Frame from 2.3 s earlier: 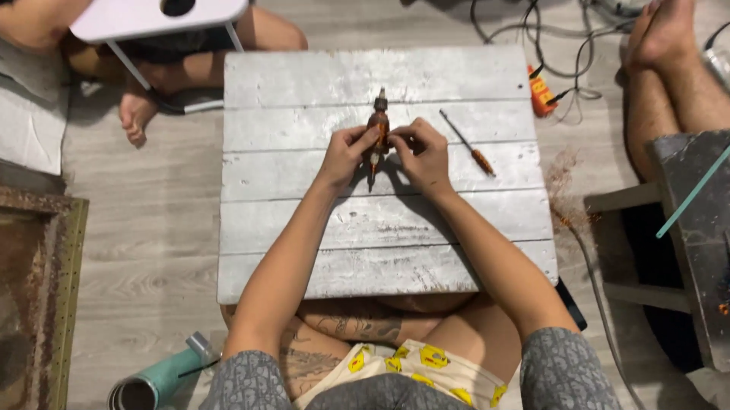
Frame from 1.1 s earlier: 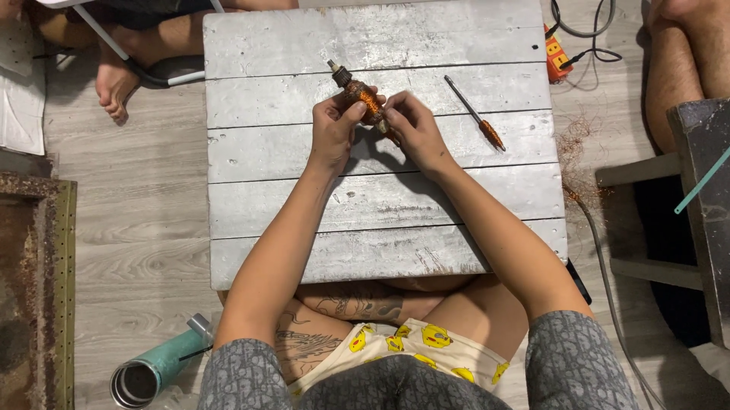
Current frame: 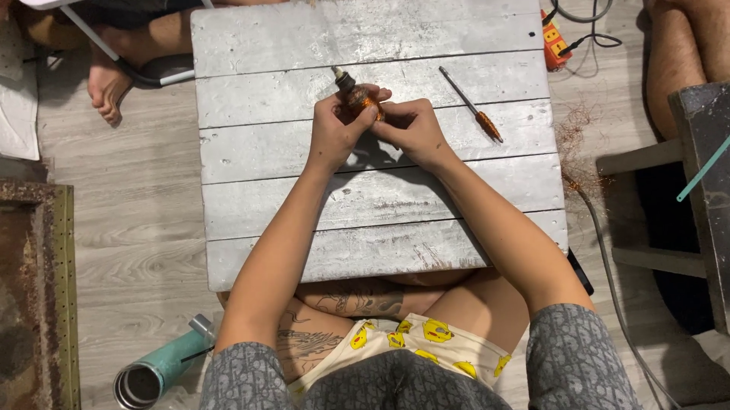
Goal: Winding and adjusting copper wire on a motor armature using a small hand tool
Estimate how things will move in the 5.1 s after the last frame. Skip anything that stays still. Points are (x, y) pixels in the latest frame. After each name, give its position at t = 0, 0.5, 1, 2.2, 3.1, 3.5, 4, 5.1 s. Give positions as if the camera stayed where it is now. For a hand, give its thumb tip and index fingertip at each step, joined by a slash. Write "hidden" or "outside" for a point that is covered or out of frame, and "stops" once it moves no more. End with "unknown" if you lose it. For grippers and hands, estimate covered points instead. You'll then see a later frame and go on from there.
motor armature with copper windings: (362, 101) (359, 108) (358, 107) (375, 158) (381, 172) (375, 166) stops
thin metal rod wound with copper wire: (472, 106) (472, 106) (472, 106) (456, 68) (426, 58) (406, 70) (395, 78) (395, 83)
left hand: (382, 106)/(380, 89) (378, 115)/(377, 80) (383, 114)/(381, 97) (381, 176)/(370, 166) (400, 172)/(385, 149) (350, 98)/(323, 59) (351, 100)/(352, 87) (339, 96)/(339, 80)
right hand: (369, 126)/(368, 119) (372, 135)/(368, 105) (370, 138)/(365, 118) (476, 43)/(477, 28) (465, 47)/(461, 47) (439, 60)/(441, 61) (425, 66)/(430, 60) (428, 77)/(414, 57)

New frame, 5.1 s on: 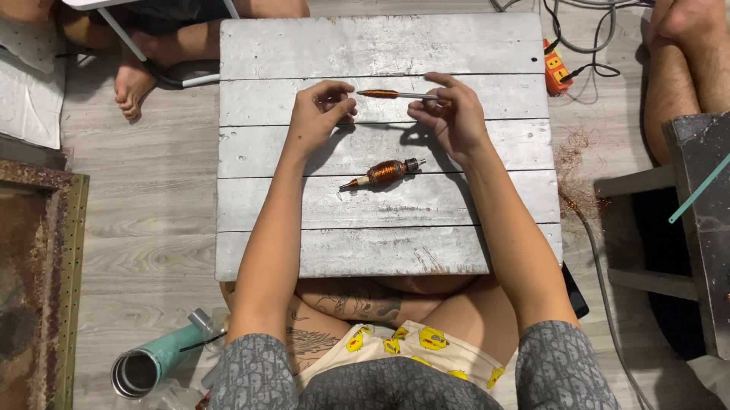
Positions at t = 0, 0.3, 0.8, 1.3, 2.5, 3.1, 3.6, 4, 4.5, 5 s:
thin metal rod wound with copper wire: (408, 96) (398, 90) (424, 91) (447, 82) (486, 89) stops
left hand: (355, 105)/(356, 90) (345, 96)/(351, 94) (345, 93)/(352, 92) (340, 100)/(347, 97) (361, 131)/(359, 130) (363, 128)/(365, 125) (397, 189)/(399, 145) (393, 165)/(394, 159) (381, 178)/(392, 168) (384, 197)/(391, 192)
right hand: (439, 92)/(427, 74) (416, 113)/(402, 89) (422, 96)/(414, 91) (441, 77)/(441, 86) (471, 83)/(472, 78) (389, 126)/(384, 120) (397, 120)/(395, 116) stops

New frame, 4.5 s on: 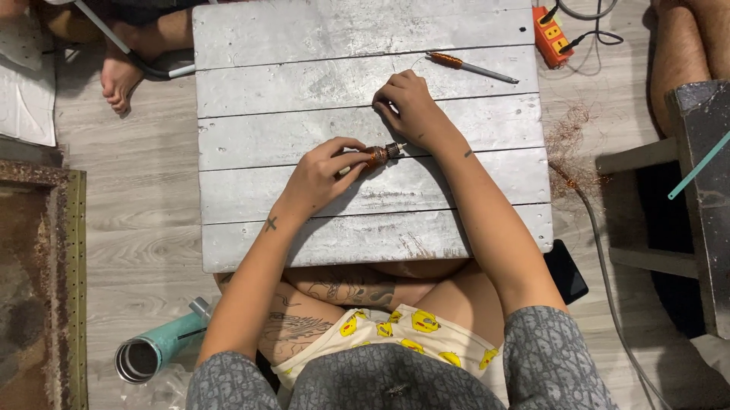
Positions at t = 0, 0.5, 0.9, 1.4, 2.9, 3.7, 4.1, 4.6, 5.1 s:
motor armature with copper windings: (367, 159) (370, 164) (369, 162) (365, 165) (349, 165) (348, 146) (355, 118) (339, 95) (348, 107)
left hand: (359, 168)/(370, 157) (365, 187)/(372, 182) (363, 189)/(370, 179) (367, 183)/(359, 140) (349, 177)/(335, 148) (357, 157)/(355, 131) (365, 127)/(373, 117) (337, 88)/(353, 87) (357, 100)/(370, 90)
right hand: (378, 106)/(378, 106) (379, 107)/(379, 104) (381, 106)/(377, 96) (399, 138)/(405, 46) (361, 182)/(359, 181) (349, 160)/(359, 165) (362, 125)/(383, 116) (448, 76)/(438, 52) (410, 76)/(403, 72)

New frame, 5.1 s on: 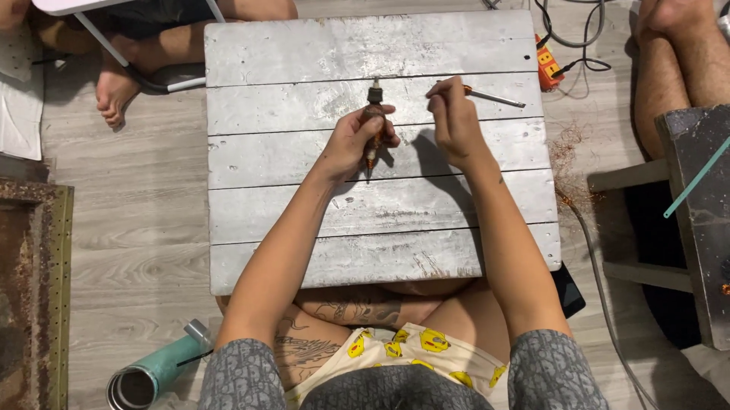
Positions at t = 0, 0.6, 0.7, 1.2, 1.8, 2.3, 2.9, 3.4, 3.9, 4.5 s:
motor armature with copper windings: (372, 125) (375, 132) (376, 131) (378, 133) (380, 138) (382, 138) (383, 143) (392, 182) (389, 174) (386, 183)
left hand: (382, 119)/(392, 108) (394, 134)/(395, 122) (396, 134)/(396, 124) (398, 136)/(398, 130) (369, 111)/(399, 127) (373, 114)/(399, 125) (376, 122)/(398, 126) (405, 161)/(421, 169) (399, 148)/(408, 163) (401, 166)/(408, 176)
right hand: (437, 97)/(430, 94) (394, 116)/(397, 114) (392, 118)/(395, 117) (393, 120)/(395, 121) (397, 118)/(396, 120) (396, 120)/(395, 122) (399, 130)/(403, 131) (411, 141)/(410, 138) (405, 153)/(406, 155) (407, 144)/(402, 142)

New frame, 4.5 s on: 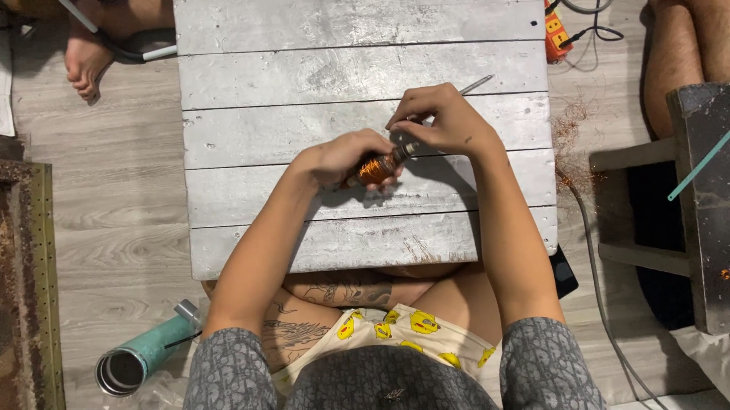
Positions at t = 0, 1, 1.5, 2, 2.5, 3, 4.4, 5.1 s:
motor armature with copper windings: (378, 167) (365, 169) (362, 148) (355, 137) (351, 139) (312, 116) (209, 98) (330, 124)
thin metal rod wound with copper wire: (463, 92) (463, 92) (463, 92) (463, 92) (463, 92) (413, 109) (519, 97) (500, 112)
left hand: (393, 149)/(401, 159) (378, 153)/(380, 177) (372, 129)/(378, 153) (364, 112)/(378, 134) (360, 113)/(376, 133) (312, 86)/(336, 106) (184, 75)/(208, 76) (339, 96)/(354, 121)
right hand: (399, 125)/(393, 123) (392, 130)/(382, 130) (387, 144)/(383, 141) (383, 127)/(382, 127) (382, 122)/(376, 121) (397, 118)/(391, 106) (504, 73)/(507, 66) (361, 119)/(357, 112)

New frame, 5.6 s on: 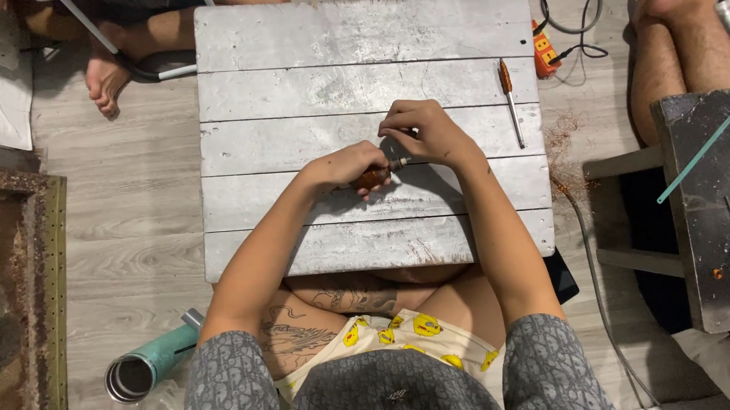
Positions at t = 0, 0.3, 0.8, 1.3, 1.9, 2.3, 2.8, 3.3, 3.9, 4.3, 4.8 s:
motor armature with copper windings: (370, 177) (356, 152) (371, 177) (360, 161) (364, 157) (374, 180) (359, 148) (366, 171) (356, 146) (371, 181) (357, 147)
left hand: (388, 163)/(387, 180) (366, 131)/(377, 148) (388, 163)/(390, 185) (374, 139)/(388, 156) (373, 132)/(386, 153) (389, 165)/(392, 185) (363, 123)/(375, 139) (381, 149)/(395, 169) (362, 120)/(381, 137) (382, 161)/(393, 188) (365, 117)/(382, 140)
right hand: (387, 130)/(381, 132) (393, 153)/(382, 159) (390, 133)/(380, 135) (400, 147)/(386, 149) (403, 159)/(387, 161) (394, 139)/(384, 142) (389, 135)/(381, 137) (392, 123)/(390, 123) (390, 142)/(389, 145) (392, 137)/(392, 140) (388, 137)/(388, 139)

